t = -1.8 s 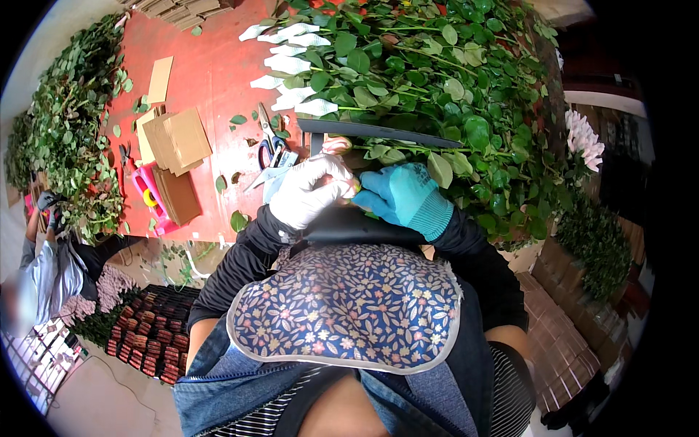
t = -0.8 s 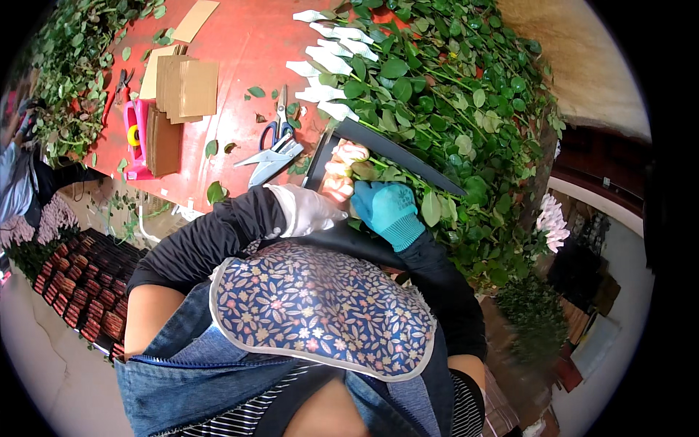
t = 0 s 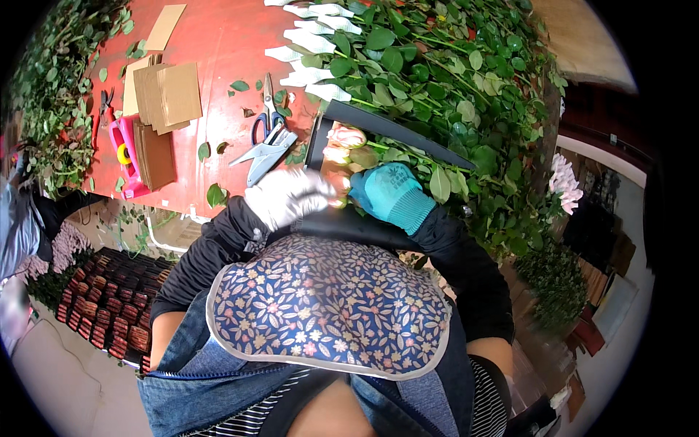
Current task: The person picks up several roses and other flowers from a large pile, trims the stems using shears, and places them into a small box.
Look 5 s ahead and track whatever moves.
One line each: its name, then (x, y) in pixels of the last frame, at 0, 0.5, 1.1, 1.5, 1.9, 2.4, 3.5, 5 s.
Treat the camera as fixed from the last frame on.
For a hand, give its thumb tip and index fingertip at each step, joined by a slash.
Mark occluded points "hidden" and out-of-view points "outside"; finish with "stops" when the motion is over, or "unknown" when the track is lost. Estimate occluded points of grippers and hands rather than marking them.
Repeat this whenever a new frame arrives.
left hand: (326, 209)/(328, 195) (296, 174)/(291, 168) (311, 186)/(319, 171) (316, 187)/(320, 164) (318, 186)/(320, 155) (334, 202)/(348, 191) (326, 196)/(344, 185) (346, 186)/(349, 168)
right hand: (359, 196)/(367, 188) (357, 195)/(366, 186) (357, 196)/(366, 189) (360, 196)/(369, 189) (358, 196)/(370, 189) (364, 195)/(365, 189) (356, 178)/(361, 176) (378, 157)/(387, 151)

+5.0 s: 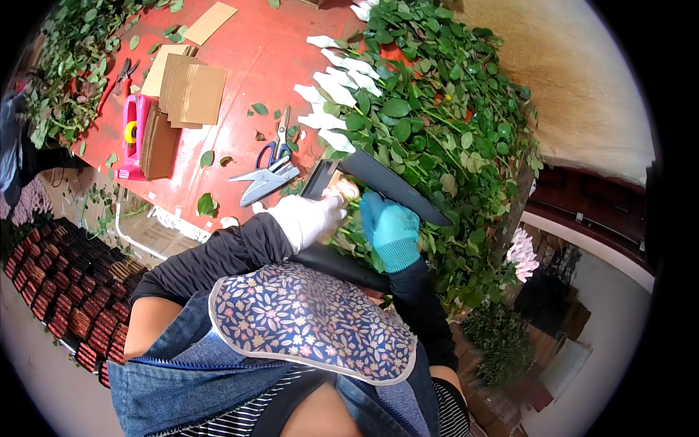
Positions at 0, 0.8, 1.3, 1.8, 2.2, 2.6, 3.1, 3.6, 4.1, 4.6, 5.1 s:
black corrugated wrapping sheet: (339, 267) (339, 267) (339, 267) (339, 267) (339, 267) (339, 267) (339, 267) (339, 267) (344, 258) (337, 259) (360, 199)
peach rose: (345, 190) (346, 206) (350, 182) (340, 180) (339, 181) (337, 181) (335, 182) hidden hidden hidden hidden
left hand: (332, 225)/(336, 210) (320, 218)/(334, 205) (317, 219)/(332, 209) (324, 223)/(339, 212) (333, 205)/(343, 194) (324, 202)/(334, 191) (300, 203)/(318, 199) (327, 212)/(340, 192) (320, 193)/(333, 174) (326, 199)/(335, 179) (330, 238)/(340, 227)
right hand: (365, 206)/(373, 202) (362, 220)/(375, 194) (361, 198)/(371, 185) (354, 198)/(358, 189) (349, 200)/(353, 194) (351, 221)/(354, 190) (350, 214)/(359, 184) (401, 277)/(418, 253) (385, 287)/(395, 274) (384, 288)/(385, 266) (408, 200)/(407, 196)

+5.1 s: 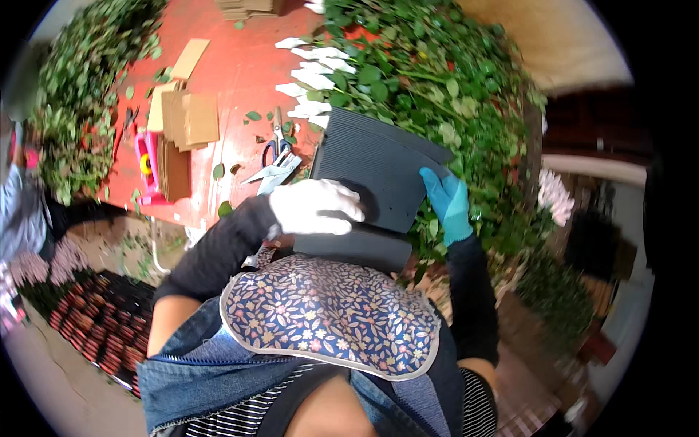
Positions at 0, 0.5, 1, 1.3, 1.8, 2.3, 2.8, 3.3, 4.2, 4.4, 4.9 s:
black corrugated wrapping sheet: (369, 180) (356, 185) (343, 184) (342, 186) (350, 187) (386, 196) stops
brown cardboard square: (200, 118) (200, 118) (200, 118) (195, 107) (301, 162) (350, 182) (347, 184) (351, 180) (335, 204) (333, 209) (331, 212)
left hand: (345, 227)/(355, 213) (357, 219)/(362, 204) (264, 131)/(249, 111) (204, 115)/(179, 87) (278, 158)/(278, 146) (347, 172)/(339, 168) (327, 171)/(318, 161) (346, 202)/(350, 167) (329, 221)/(330, 181) (328, 221)/(327, 181) (325, 225)/(323, 185)
right hand: (423, 170)/(423, 166) (365, 191)/(359, 167) (362, 196)/(358, 167) (359, 196)/(355, 168) (359, 197)/(356, 167) (354, 223)/(356, 175) (355, 214)/(357, 169) (354, 215)/(358, 167) (377, 15)/(378, 7) (380, 12)/(381, 5) (393, 27)/(390, 21)

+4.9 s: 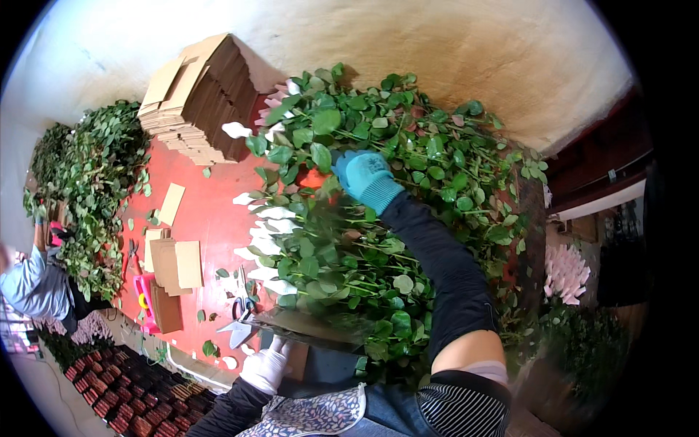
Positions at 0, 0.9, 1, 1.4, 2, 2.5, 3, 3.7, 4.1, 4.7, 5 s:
brown cardboard square: (294, 361) (295, 362) (295, 362) (296, 360) (296, 360) (296, 358) (285, 359) (267, 359) (281, 352) (286, 356) hidden
rose with white net sleeve: (289, 144) (280, 201) (280, 201) (280, 201) hidden hidden hidden hidden hidden hidden hidden
rose with white net sleeve: hidden (304, 137) (292, 169) (306, 195) (302, 198) hidden hidden hidden hidden hidden hidden
leafy rose with net sleeve: hidden hidden hidden hidden (305, 163) (331, 67) (287, 382) (317, 381) stops
left hand: (288, 371)/(287, 338) (293, 371)/(289, 342) (290, 372)/(288, 340) (289, 371)/(289, 335) (290, 368)/(288, 339) (290, 368)/(290, 334) (290, 348)/(298, 331) (293, 376)/(299, 336) (291, 372)/(301, 338) (288, 377)/(297, 341) (287, 377)/(299, 341)
right hand: (340, 171)/(338, 162) (332, 160)/(339, 147) (334, 190)/(337, 182) (345, 231)/(348, 203) (334, 184)/(337, 170) (370, 112)/(371, 99) (382, 379)/(352, 359) (365, 394)/(365, 383) (365, 186)/(361, 165) (353, 164)/(346, 155) (348, 148)/(341, 131)

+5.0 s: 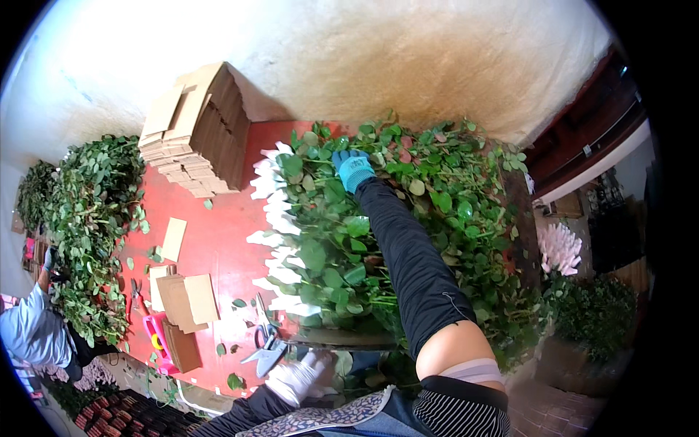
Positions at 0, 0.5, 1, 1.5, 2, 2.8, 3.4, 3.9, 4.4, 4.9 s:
few white-sleeved roses: (317, 162) (310, 124) (325, 251) (317, 247) (317, 247) hidden hidden hidden hidden hidden
bunch of white-sleeved roses: hidden hidden hidden (301, 166) (413, 79) (337, 374) (362, 373) (364, 380) stops
long rose with white net sleeve: hidden hidden hidden hidden hidden hidden (365, 348) (351, 347) (391, 337) (437, 310)
left hand: (323, 394)/(329, 357) (327, 394)/(331, 357) (325, 394)/(331, 357) (326, 392)/(330, 357) (326, 392)/(332, 354) (325, 374)/(315, 364) (321, 384)/(316, 367) (313, 376)/(323, 365) (304, 371)/(315, 363) (307, 370)/(319, 360)
right hand: (343, 170)/(334, 155) (356, 138)/(349, 127) (362, 274)/(359, 265) (332, 184)/(319, 159) (435, 111)/(434, 96) (403, 376)/(392, 359) (417, 358)/(411, 347) (401, 353)/(394, 345) (442, 339)/(437, 330) (495, 313)/(493, 301)

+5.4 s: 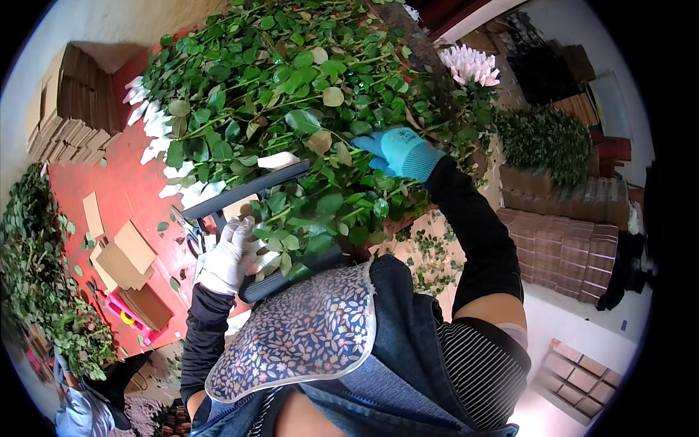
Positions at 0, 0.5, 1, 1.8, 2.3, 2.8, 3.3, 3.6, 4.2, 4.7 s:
long rose with white net sleeve: (317, 151) (316, 157) (309, 163) (464, 6) (207, 118) (220, 143) hidden hidden hidden hidden
pink rose with net sleeve: hidden hidden hidden hidden hidden hidden (196, 92) (198, 101) outside (289, 207)
left hand: (248, 255)/(249, 220) (246, 255)/(244, 217) (245, 255)/(247, 227) (261, 249)/(265, 229) (261, 258)/(260, 230) (266, 264)/(263, 234) (269, 261)/(266, 233) (271, 265)/(268, 233) (260, 244)/(263, 227) (256, 242)/(261, 234)
right hand: (374, 163)/(359, 141) (363, 164)/(355, 148) (358, 179)/(354, 164) (489, 50)/(486, 44) (244, 111)/(241, 90) (240, 112)/(245, 107) (232, 74)/(230, 70) (231, 86)/(223, 81) outside (371, 172)/(355, 164)

